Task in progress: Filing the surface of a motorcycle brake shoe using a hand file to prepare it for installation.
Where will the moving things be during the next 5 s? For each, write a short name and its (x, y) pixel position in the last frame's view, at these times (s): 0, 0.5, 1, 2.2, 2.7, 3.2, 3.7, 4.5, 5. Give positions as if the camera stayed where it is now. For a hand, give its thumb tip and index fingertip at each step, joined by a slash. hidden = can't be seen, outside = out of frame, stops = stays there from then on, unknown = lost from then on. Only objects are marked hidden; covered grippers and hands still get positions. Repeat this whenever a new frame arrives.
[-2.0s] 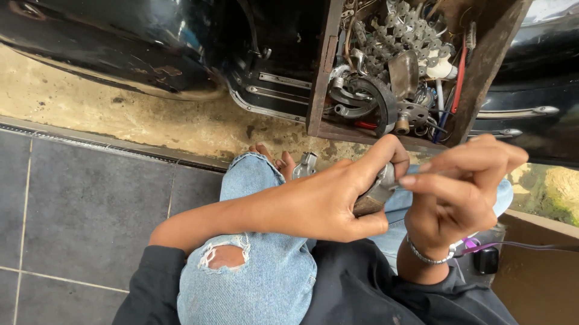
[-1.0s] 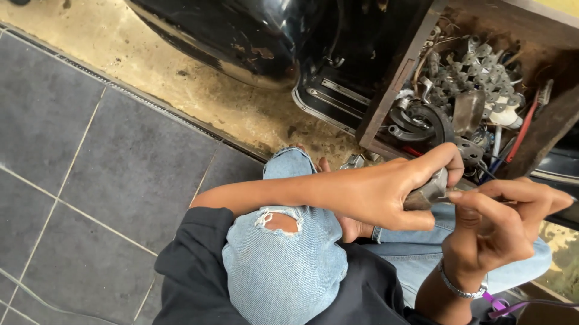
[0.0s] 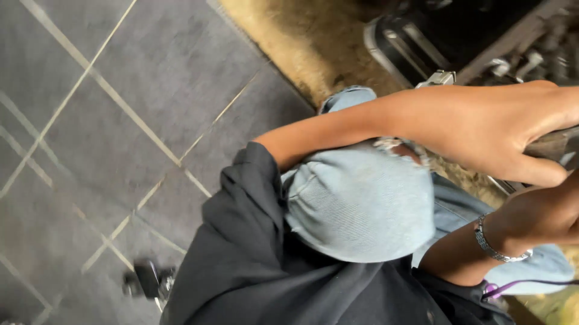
curved metal brake shoe: (552, 149) outside (574, 247) outside outside outside outside outside outside
left hand: (553, 176)/outside (578, 265)/outside (555, 269)/outside (564, 270)/outside (560, 268)/outside outside outside outside outside
right hand: outside/(568, 170) outside outside outside outside/(577, 255) outside outside outside outside

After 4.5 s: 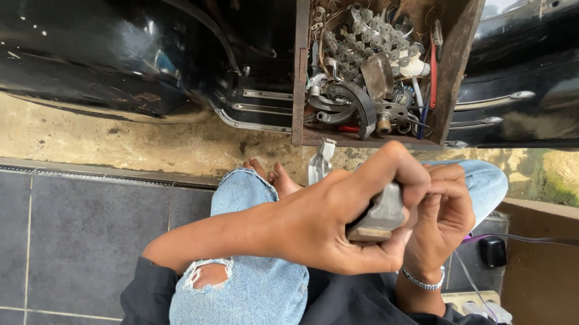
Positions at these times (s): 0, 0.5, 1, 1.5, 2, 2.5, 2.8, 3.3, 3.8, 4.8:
curved metal brake shoe: (378, 215) (372, 171) (375, 162) (384, 207) (351, 244) (359, 277) (360, 289) (370, 271) (368, 258) (366, 256)
small flat metal file: (431, 193) (443, 182) (459, 165) (476, 198) (448, 202) (418, 278) (408, 271) (417, 252) (412, 244) (414, 246)
left hand: (397, 240)/(407, 195) (381, 182)/(378, 128) (394, 186)/(411, 156) (404, 254)/(425, 209) (379, 290)/(397, 258) (381, 313)/(405, 279) outside/(399, 252) (369, 289)/(395, 219) (382, 258)/(391, 211) (363, 284)/(389, 209)
right hand: (429, 189)/(424, 188) (443, 180)/(443, 178) (454, 173)/(457, 150) (472, 189)/(457, 176) (450, 222)/(453, 180) (402, 288)/(424, 271) (386, 290)/(415, 272) (381, 268)/(403, 255) (375, 252)/(397, 251) (369, 248)/(399, 255)

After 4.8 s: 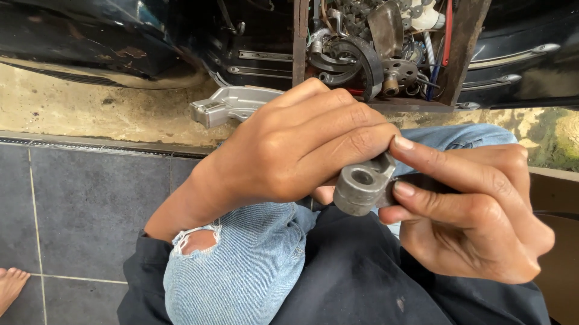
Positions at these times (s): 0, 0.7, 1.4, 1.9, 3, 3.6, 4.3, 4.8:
curved metal brake shoe: (364, 182) (359, 174) (378, 179) (373, 174) (370, 150) (368, 142) (366, 146) (363, 138)
small flat metal file: (420, 185) (409, 175) (436, 151) (416, 145) (403, 126) (402, 120) (398, 130) (391, 130)
left hand: (358, 203)/(391, 138) (355, 207)/(386, 122) (387, 162)/(412, 138) (372, 191)/(405, 123) (372, 157)/(388, 108) (389, 146)/(390, 106) (379, 155)/(385, 105) (377, 133)/(382, 96)
right hand: (370, 191)/(402, 196) (365, 163)/(395, 191) (456, 154)/(477, 141) (432, 143)/(436, 126) (407, 119)/(417, 108) (411, 111)/(421, 101) (408, 124)/(416, 116) (399, 122)/(409, 113)

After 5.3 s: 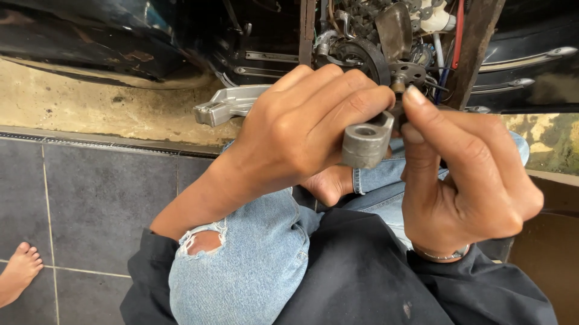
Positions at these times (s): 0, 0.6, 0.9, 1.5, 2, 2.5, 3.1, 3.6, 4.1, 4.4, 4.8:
curved metal brake shoe: (366, 141) (358, 138) (354, 145) (350, 143) (348, 144) (358, 148) (365, 145) (374, 172) (377, 145) (376, 142) (376, 137)
small flat metal file: (398, 117) (389, 126) (388, 127) (385, 138) (384, 138) (404, 145) (416, 144) (427, 143) (423, 127) (422, 117) (414, 115)
left hand: (381, 124)/(385, 95) (378, 123)/(381, 93) (389, 169)/(382, 98) (384, 186)/(380, 99) (380, 166)/(376, 101) (395, 167)/(392, 110) (400, 168)/(399, 120) (398, 166)/(407, 140) (398, 171)/(413, 112) (402, 170)/(407, 107) (395, 159)/(395, 107)
right hand: (402, 112)/(412, 100) (397, 123)/(405, 110) (402, 122)/(408, 109) (395, 133)/(404, 124) (394, 134)/(403, 124) (406, 151)/(409, 122) (409, 152)/(437, 119) (422, 149)/(445, 127) (424, 126)/(433, 110) (422, 112)/(421, 95) (446, 114)/(418, 87)

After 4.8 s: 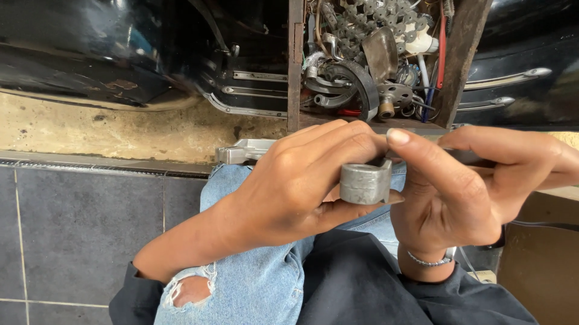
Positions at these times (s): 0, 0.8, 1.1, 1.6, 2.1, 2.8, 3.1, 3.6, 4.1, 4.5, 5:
curved metal brake shoe: (365, 181) (361, 171) (360, 169) (353, 148) (342, 145) (345, 155) (345, 161) (349, 159) (341, 162) (336, 166) (336, 160)
small flat metal file: (403, 153) (388, 145) (387, 146) (379, 125) (369, 126) (372, 136) (373, 137) (376, 137) (369, 151) (367, 145) (365, 144)
left hand: (385, 202)/(384, 154) (385, 200)/(383, 145) (380, 196)/(382, 144) (370, 176)/(370, 134) (363, 177)/(360, 136) (361, 181)/(367, 137) (368, 188)/(366, 145) (374, 188)/(364, 138) (354, 176)/(363, 133) (359, 183)/(358, 143) (361, 177)/(359, 135)
right hand: (434, 151)/(406, 129) (390, 138)/(376, 124) (393, 141)/(380, 122) (379, 133)/(371, 110) (374, 134)/(366, 103) (375, 134)/(367, 118) (378, 134)/(368, 119) (379, 138)/(371, 122) (374, 150)/(366, 134) (367, 142)/(362, 126) (366, 140)/(360, 127)

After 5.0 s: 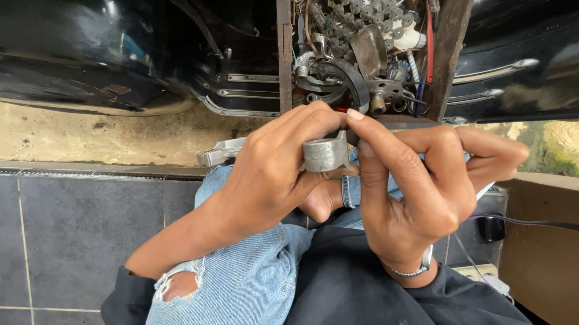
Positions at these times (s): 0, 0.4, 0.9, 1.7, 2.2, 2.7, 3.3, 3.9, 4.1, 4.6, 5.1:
curved metal brake shoe: (325, 153) (331, 153) (330, 152) (329, 164) (326, 161) (348, 184) (324, 158) (316, 157) (319, 152) (329, 169) (295, 214)
small flat metal file: (354, 136) (357, 139) (355, 137) (354, 146) (403, 135) (366, 112) (408, 88) (402, 53) (394, 65) stops
red-handled wire brush: (430, 40) (430, 40) (430, 40) (430, 40) (430, 40) (430, 40) (430, 40) (430, 40) (428, 33) (440, 21) (489, 198)
left hand: (350, 170)/(347, 127) (350, 172)/(354, 129) (351, 174)/(353, 131) (343, 179)/(352, 134) (358, 201)/(366, 139) (364, 183)/(386, 149) (326, 176)/(361, 139) (354, 144)/(347, 187) (355, 163)/(340, 194) (355, 193)/(361, 176) (284, 178)/(303, 157)
right hand: (355, 133)/(348, 119) (361, 134)/(355, 123) (359, 134)/(354, 122) (362, 144)/(354, 131) (406, 135)/(409, 105) (369, 128)/(359, 116) (407, 106)/(421, 79) (402, 61)/(408, 51) (418, 54)/(419, 46) (444, 48)/(454, 38) (459, 163)/(463, 156)

